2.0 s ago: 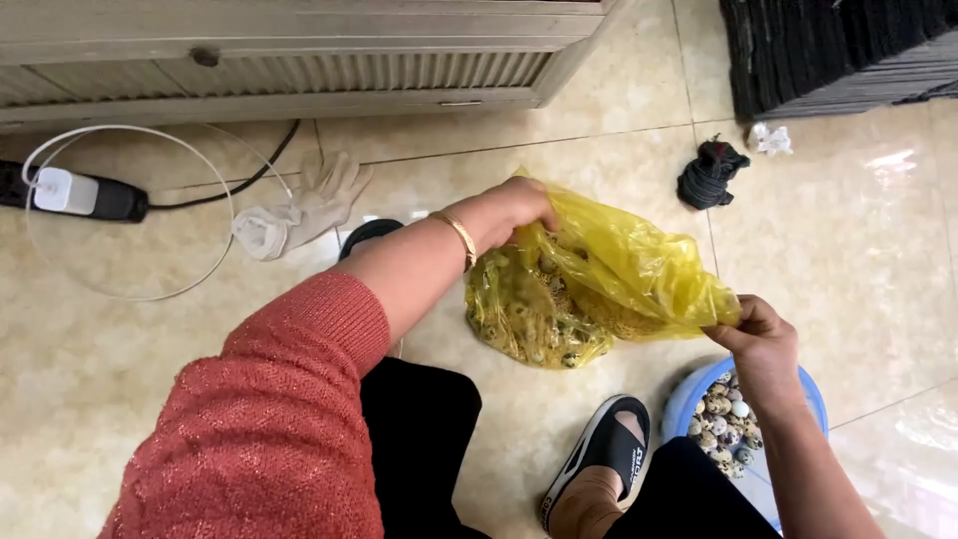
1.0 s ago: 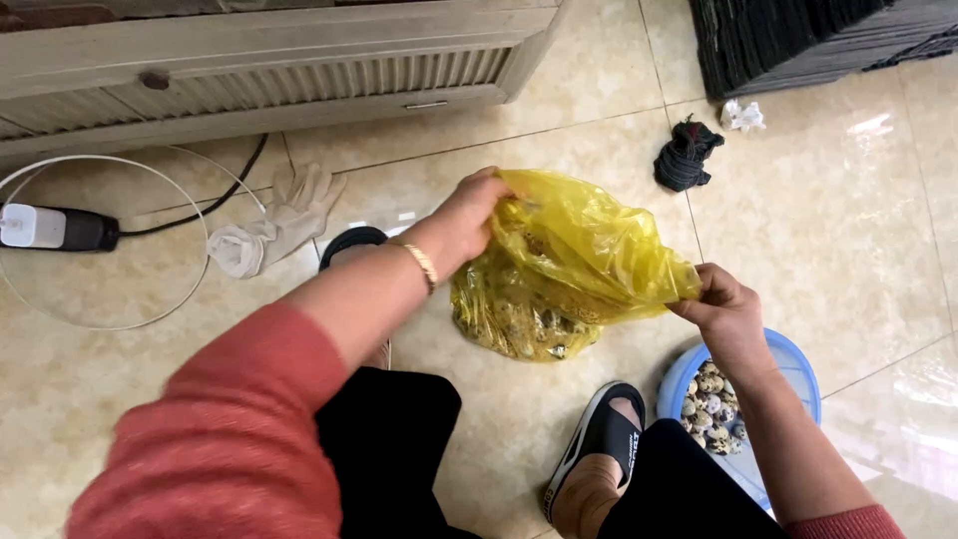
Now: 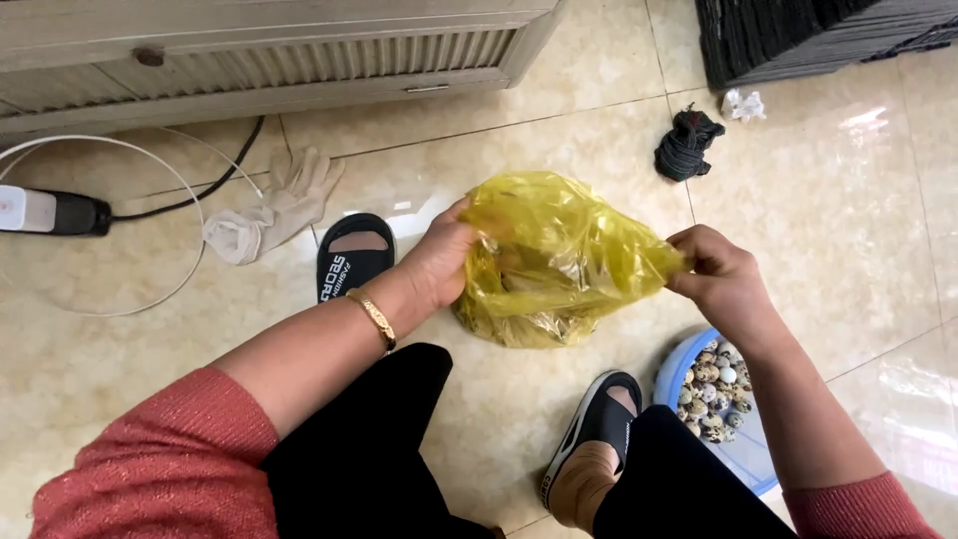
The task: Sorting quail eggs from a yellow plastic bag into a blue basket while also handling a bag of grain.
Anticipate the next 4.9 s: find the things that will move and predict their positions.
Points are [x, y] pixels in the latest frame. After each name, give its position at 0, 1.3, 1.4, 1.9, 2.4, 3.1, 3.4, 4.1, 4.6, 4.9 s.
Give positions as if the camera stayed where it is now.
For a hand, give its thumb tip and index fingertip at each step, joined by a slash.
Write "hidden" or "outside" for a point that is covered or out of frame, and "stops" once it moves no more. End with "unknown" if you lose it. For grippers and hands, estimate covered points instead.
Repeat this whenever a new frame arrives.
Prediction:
yellow plastic bag for grain husks: [561, 244] [539, 259] [539, 249] [538, 266] [539, 263] [533, 250] [532, 254] [543, 270] [571, 240] [592, 230]
yellow plastic bag of quail eggs: [524, 319] [524, 319] [524, 319] [591, 249] [589, 255] [622, 266] [641, 275] [654, 260] [639, 257] [648, 249]
left hand: [502, 237]/[492, 191] [531, 232]/[539, 226] [522, 251]/[533, 226] [531, 272]/[539, 237] [539, 258]/[543, 233] [513, 243]/[520, 220] [466, 266]/[475, 245] [491, 275]/[502, 254] stops
right hand: [660, 283]/[672, 272] [559, 248]/[544, 215] [604, 211]/[597, 178] [619, 273]/[626, 261] [629, 283]/[631, 287] [686, 226]/[690, 191] [734, 247]/[751, 207] [770, 292]/[784, 257] [735, 271]/[737, 247] [726, 262]/[745, 231]

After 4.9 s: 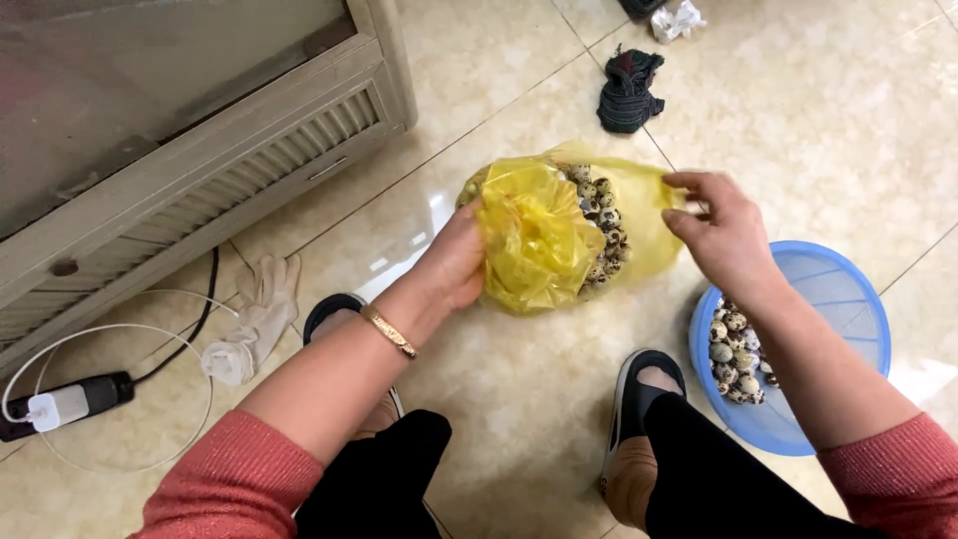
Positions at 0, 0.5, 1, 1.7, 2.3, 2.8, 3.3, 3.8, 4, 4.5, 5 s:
yellow plastic bag for grain husks: [534, 235] [524, 227] [533, 232] [545, 228] [562, 219] [549, 226] [545, 223] [531, 217] [530, 215] [541, 231] [536, 227]
yellow plastic bag of quail eggs: [606, 222] [525, 270] stops
left hand: [455, 323]/[460, 296] [517, 253]/[519, 222] [534, 228]/[533, 197] [535, 237]/[537, 208] [490, 229]/[482, 223] [480, 227]/[490, 221] [482, 220]/[490, 235] [482, 232]/[492, 225] [477, 225]/[483, 219] [485, 246]/[485, 239] [480, 236]/[488, 220]
right hand: [662, 218]/[667, 178] [589, 229]/[591, 218] [546, 251]/[551, 195] [568, 232]/[562, 207] [602, 201]/[594, 181] [597, 205]/[588, 185] [594, 205]/[577, 185] [554, 165]/[553, 140] [543, 176]/[538, 154] [567, 200]/[571, 167] [544, 214]/[545, 175]

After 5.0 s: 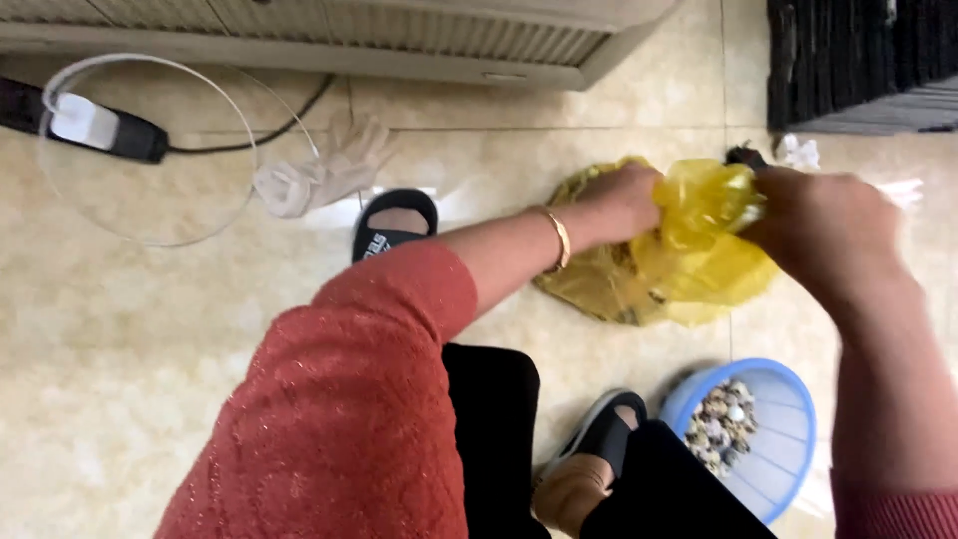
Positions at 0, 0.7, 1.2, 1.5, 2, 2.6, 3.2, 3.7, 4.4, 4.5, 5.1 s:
yellow plastic bag for grain husks: [709, 237] [730, 244] [742, 258] [739, 270] [746, 276] [724, 281] [720, 288] [716, 290] [724, 287] [718, 285] [756, 282]
left hand: [652, 212]/[659, 205] [640, 200]/[665, 169] [660, 192]/[664, 173] [654, 188]/[657, 188] [648, 196]/[624, 219] [667, 225]/[654, 226] [649, 235]/[637, 233] [649, 238]/[634, 233] [673, 240]/[658, 238] [692, 258]/[681, 251] [673, 224]/[661, 221]
right hand: [736, 230]/[758, 202] [788, 268]/[811, 232] [817, 295]/[814, 287] [815, 317]/[799, 297] [782, 330]/[813, 316] [739, 340]/[773, 318] [736, 351]/[758, 327] [748, 371]/[762, 331] [757, 355]/[761, 327] [760, 349]/[760, 322] [801, 359]/[798, 324]

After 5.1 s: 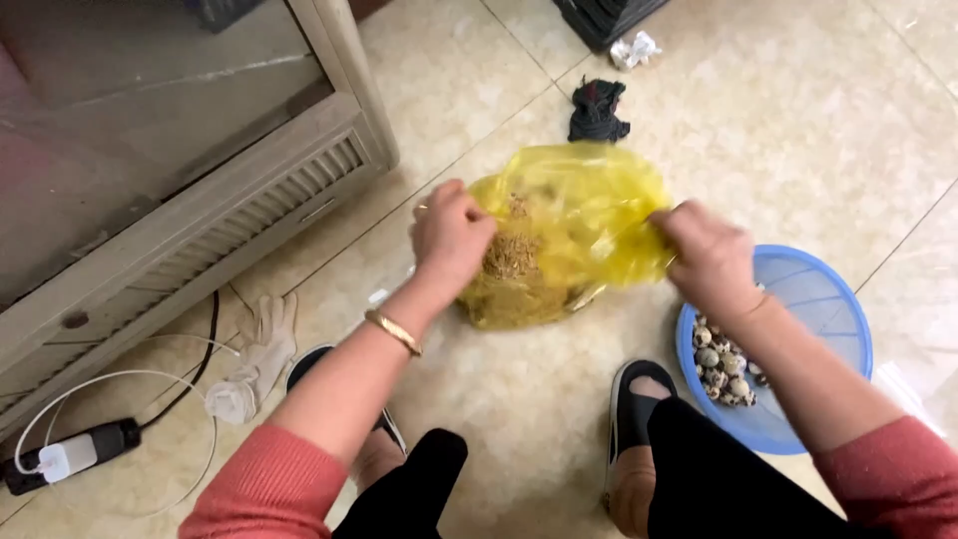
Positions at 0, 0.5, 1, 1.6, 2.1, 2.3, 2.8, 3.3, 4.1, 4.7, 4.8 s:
yellow plastic bag for grain husks: [587, 214] [605, 199] [624, 192] [621, 198] [618, 191] [617, 194] [610, 205] [608, 206] [608, 200] [565, 214] [586, 197]
left hand: [487, 226]/[480, 229] [490, 203]/[482, 220] [526, 192]/[528, 168] [514, 145]/[518, 150] [473, 164]/[491, 129] [522, 184]/[497, 200] [485, 194]/[492, 199] [462, 141]/[483, 176] [483, 205]/[489, 202] [467, 213]/[472, 191] [469, 212]/[468, 166]
right hand: [682, 240]/[650, 217] [684, 211]/[686, 198] [684, 207]/[687, 192] [695, 201]/[698, 202] [694, 200]/[695, 197] [687, 203]/[690, 193] [691, 207]/[691, 199] [694, 207]/[696, 200] [708, 224]/[672, 208] [659, 243]/[616, 226] [672, 216]/[643, 212]

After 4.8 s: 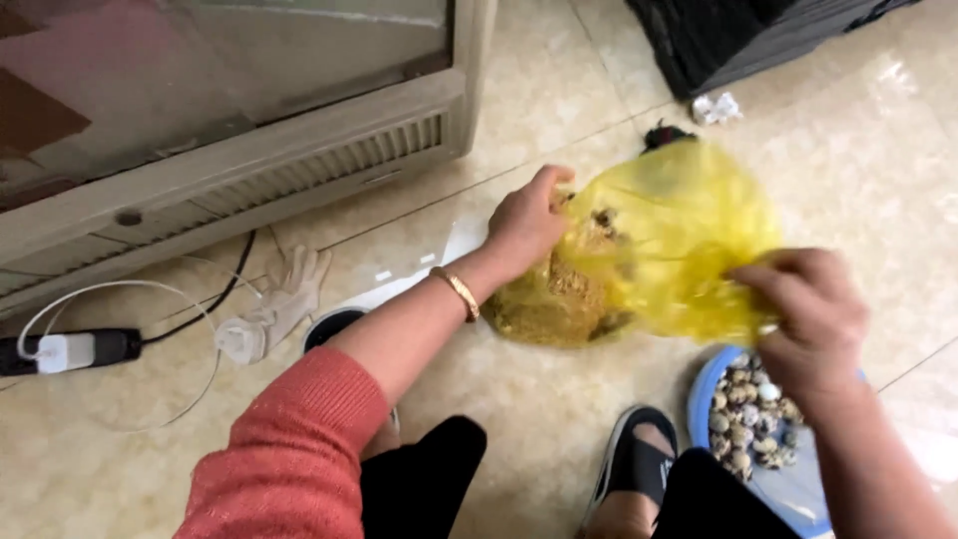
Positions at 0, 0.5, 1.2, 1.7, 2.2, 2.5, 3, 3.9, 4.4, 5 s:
yellow plastic bag for grain husks: [681, 240] [700, 227] [730, 238] [755, 240] [765, 231] [777, 238] [797, 259] [594, 447] [565, 449] [605, 452]
left hand: [560, 221]/[570, 180] [534, 192]/[516, 169] [513, 222]/[501, 200] [511, 228]/[499, 207] [514, 241]/[502, 212] [537, 252]/[521, 218] [556, 257]/[541, 217] [549, 428]/[590, 419] [552, 429]/[565, 426] [633, 456]/[675, 432]
right hand: [760, 280]/[736, 269] [783, 271]/[768, 261] [827, 260]/[830, 261] [840, 261]/[839, 255] [819, 294]/[816, 267] [820, 319]/[815, 286] [834, 340]/[824, 301] [669, 441]/[659, 398] [685, 427]/[686, 402] [638, 459]/[616, 388]

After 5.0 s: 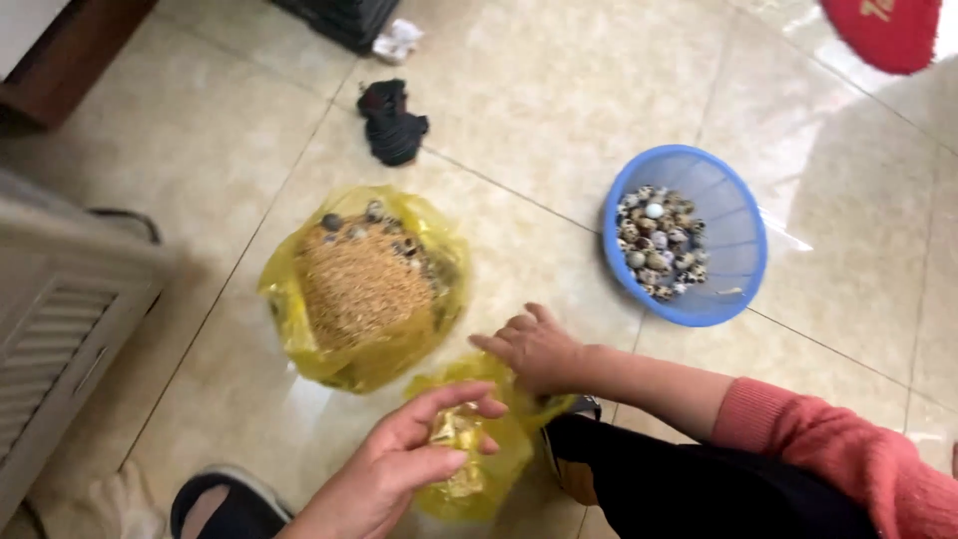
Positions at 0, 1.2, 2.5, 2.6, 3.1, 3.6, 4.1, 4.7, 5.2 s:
yellow plastic bag for grain husks: [476, 431] [539, 311] [526, 345] [530, 337] [525, 328] [530, 324] [527, 317] [525, 319] [526, 305]
left hand: [455, 467]/[491, 393] [481, 346]/[471, 291] [484, 386]/[496, 384] [485, 393]/[496, 387] [497, 386]/[509, 357] [504, 398]/[519, 368] [509, 345]/[508, 353] [485, 308]/[479, 295] [509, 332]/[512, 307]
right hand: [530, 383]/[474, 339] [527, 355]/[509, 326] [515, 330]/[502, 301] [523, 301]/[506, 276] [564, 306]/[543, 290] [523, 374]/[491, 357] [510, 261]/[488, 229] [575, 318]/[566, 315] [548, 324]/[547, 309]

